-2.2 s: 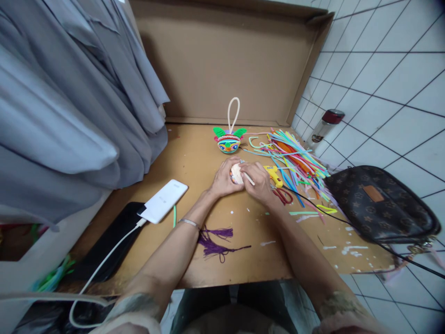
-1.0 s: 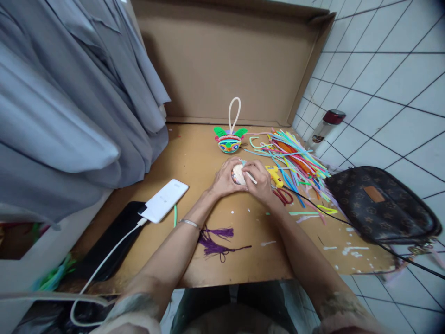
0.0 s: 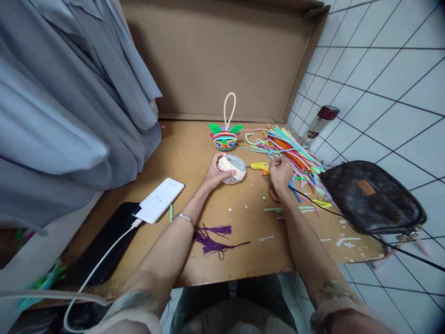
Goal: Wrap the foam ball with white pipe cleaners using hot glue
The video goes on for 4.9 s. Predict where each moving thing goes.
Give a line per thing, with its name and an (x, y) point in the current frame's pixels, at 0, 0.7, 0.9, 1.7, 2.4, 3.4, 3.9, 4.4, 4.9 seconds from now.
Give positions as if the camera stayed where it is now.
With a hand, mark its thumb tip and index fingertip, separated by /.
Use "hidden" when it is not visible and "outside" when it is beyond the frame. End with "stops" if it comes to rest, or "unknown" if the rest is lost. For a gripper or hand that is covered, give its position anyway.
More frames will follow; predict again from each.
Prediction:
yellow hot glue gun: (264, 167) (271, 153) (263, 144) (258, 153) (258, 155) stops
right hand: (272, 163)/(271, 162) (269, 159)/(276, 157) (262, 154)/(268, 150) (258, 160)/(263, 154) (259, 163)/(264, 160) stops

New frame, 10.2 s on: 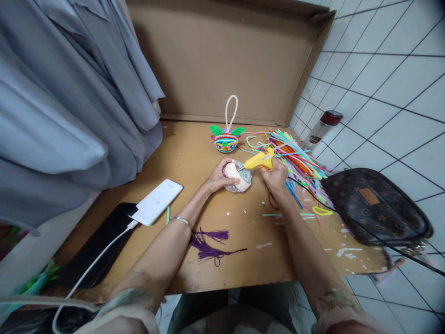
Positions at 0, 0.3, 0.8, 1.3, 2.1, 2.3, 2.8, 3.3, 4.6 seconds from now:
foam ball partly wrapped in white pipe cleaners: (237, 176) (237, 176) (236, 175) (236, 175) (234, 176) (235, 175) (233, 174) (226, 170) (227, 170)
yellow hot glue gun: (261, 160) (261, 160) (266, 162) (261, 169) (266, 172) stops
left hand: (240, 183)/(235, 164) (240, 183)/(235, 164) (239, 180)/(233, 163) (239, 181)/(233, 163) (238, 180)/(233, 163) (238, 180)/(234, 163) (237, 179)/(232, 162) (231, 175)/(226, 159) (232, 173)/(228, 158)
right hand: (262, 167)/(265, 166) (261, 167)/(264, 165) (261, 166)/(272, 164) (260, 169)/(268, 165) (241, 166)/(237, 166) (242, 167)/(238, 168) (240, 166)/(235, 167) (235, 164)/(232, 165) (235, 168)/(229, 168)

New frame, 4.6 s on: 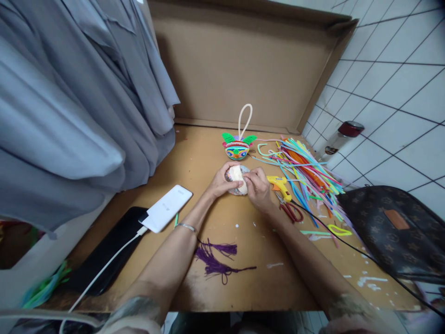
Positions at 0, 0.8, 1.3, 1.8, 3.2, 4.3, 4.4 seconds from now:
left hand: (243, 184)/(239, 167) (243, 181)/(238, 168) (242, 180)/(238, 169) (242, 179)/(240, 168) (242, 177)/(240, 166) (249, 193)/(244, 170) (248, 194)/(243, 171)

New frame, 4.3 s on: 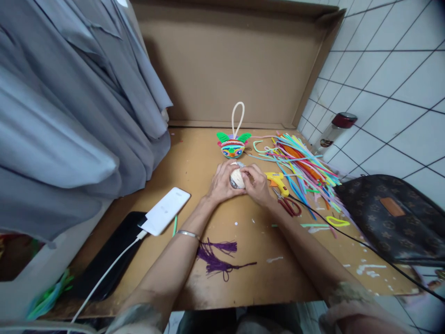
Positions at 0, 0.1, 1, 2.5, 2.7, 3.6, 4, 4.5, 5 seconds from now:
yellow hot glue gun: (278, 181) (278, 181) (272, 177) (257, 156) stops
left hand: (246, 190)/(239, 168) (246, 191)/(239, 169) (243, 183)/(229, 163) (241, 184)/(233, 163) stops
right hand: (243, 174)/(238, 175) (243, 174)/(238, 175) (269, 179)/(283, 178) (257, 163)/(263, 161) (257, 164)/(263, 161) (259, 164)/(264, 163) (259, 166)/(265, 164) stops

